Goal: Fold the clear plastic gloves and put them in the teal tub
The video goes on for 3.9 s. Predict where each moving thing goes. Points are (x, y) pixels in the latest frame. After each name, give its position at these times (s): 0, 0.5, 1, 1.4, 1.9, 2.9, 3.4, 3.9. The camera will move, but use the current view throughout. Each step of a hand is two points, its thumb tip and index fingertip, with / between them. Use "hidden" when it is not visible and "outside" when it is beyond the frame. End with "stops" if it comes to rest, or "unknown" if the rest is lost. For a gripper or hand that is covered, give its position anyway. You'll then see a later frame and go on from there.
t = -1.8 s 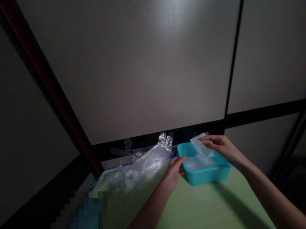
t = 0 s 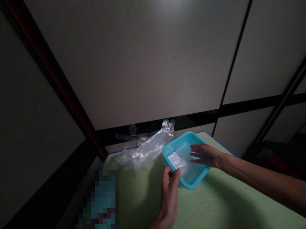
folded clear plastic glove: (187, 160) (189, 160) (190, 160) (192, 163) (195, 142) stops
teal plastic tub: (188, 160) (190, 161) (191, 161) (192, 163) (196, 153) (197, 143) stops
left hand: (179, 169)/(178, 171) (180, 169)/(179, 171) (180, 169)/(180, 171) (181, 170)/(180, 170) (184, 156)/(182, 160) (184, 143)/(181, 146) (179, 155)/(177, 159) (163, 186)/(161, 189)
right hand: (192, 151)/(190, 146) (198, 152)/(194, 148) (205, 162)/(195, 165) (203, 162)/(194, 163) (214, 141)/(207, 138) (220, 144)/(213, 139) (219, 145)/(211, 135) (166, 169)/(163, 171)

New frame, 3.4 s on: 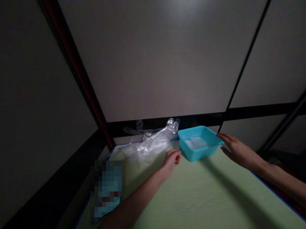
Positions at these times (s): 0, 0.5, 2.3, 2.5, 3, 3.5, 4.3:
clear plastic glove: hidden hidden (160, 157) (158, 159) (161, 150) (168, 160) (174, 192)
left hand: (182, 152)/(179, 155) (165, 178)/(163, 180) (154, 153)/(153, 151) (148, 158)/(148, 155) (160, 173)/(158, 155) (150, 154)/(152, 143) (148, 162)/(152, 155)
right hand: (221, 146)/(215, 136) (168, 163)/(165, 165) (172, 171)/(165, 170) (169, 169)/(162, 167) (167, 154)/(165, 156) (182, 186)/(181, 192) (191, 192)/(185, 175)

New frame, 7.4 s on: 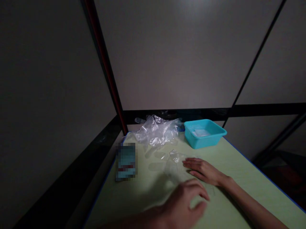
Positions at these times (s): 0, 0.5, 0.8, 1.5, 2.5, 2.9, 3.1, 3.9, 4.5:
clear plastic glove: (181, 172) (185, 177) (184, 176) stops
right hand: (190, 173)/(182, 166) (191, 178)/(183, 169) (192, 181)/(182, 168) (194, 177)/(185, 166) (183, 185)/(175, 165) unknown

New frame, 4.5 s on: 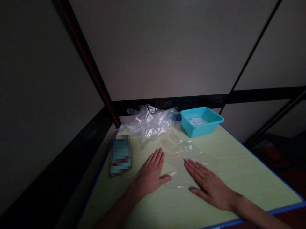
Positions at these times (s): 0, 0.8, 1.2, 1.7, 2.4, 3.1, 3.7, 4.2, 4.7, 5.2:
clear plastic glove: (180, 164) (180, 164) (180, 164) (180, 164) (180, 164) (180, 168) (176, 178) (180, 179) (178, 176) (178, 170)
left hand: (171, 178)/(165, 154) (172, 179)/(167, 156) (173, 181)/(166, 157) (172, 181)/(166, 156) (171, 181)/(165, 155) (162, 167)/(163, 149) (157, 162)/(163, 150) (175, 183)/(183, 179) (203, 216)/(209, 191) (196, 209)/(209, 198)

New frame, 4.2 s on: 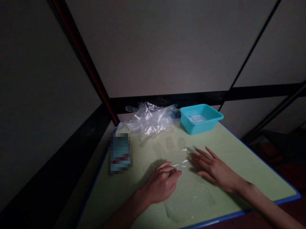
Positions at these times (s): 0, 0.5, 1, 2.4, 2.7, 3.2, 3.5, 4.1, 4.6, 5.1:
clear plastic glove: (179, 175) (178, 172) (179, 165) stops
left hand: (175, 179)/(183, 175) (203, 211)/(208, 186) (196, 204)/(208, 193) (216, 225)/(214, 194) (211, 214)/(214, 195) (214, 210)/(217, 194) (206, 175)/(200, 155) (201, 160)/(194, 146) (207, 200)/(202, 170) (210, 206)/(214, 189)
right hand: (198, 174)/(190, 160) (208, 152)/(202, 144) (207, 153)/(199, 148) (209, 148)/(201, 141) (197, 145)/(189, 138) (196, 143)/(188, 136) (196, 140)/(189, 134) (193, 139)/(188, 132) (193, 140)/(187, 133) (193, 139)/(185, 135)

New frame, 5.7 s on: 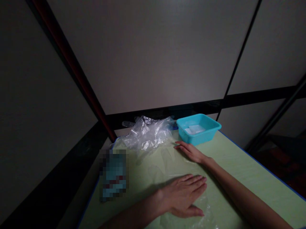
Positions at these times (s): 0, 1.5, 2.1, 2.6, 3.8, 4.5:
clear plastic glove: (180, 182) (180, 182) (181, 185) (182, 190) (185, 187) (179, 184)
left hand: (207, 217)/(208, 186) (196, 212)/(190, 180) outside/(204, 214) outside/(174, 205) (160, 175)/(161, 161) (156, 166)/(160, 158)
right hand: (180, 147)/(175, 143) (181, 145)/(175, 143) (183, 155)/(177, 149) (207, 179)/(196, 161) (201, 174)/(194, 155) (173, 164)/(163, 156)

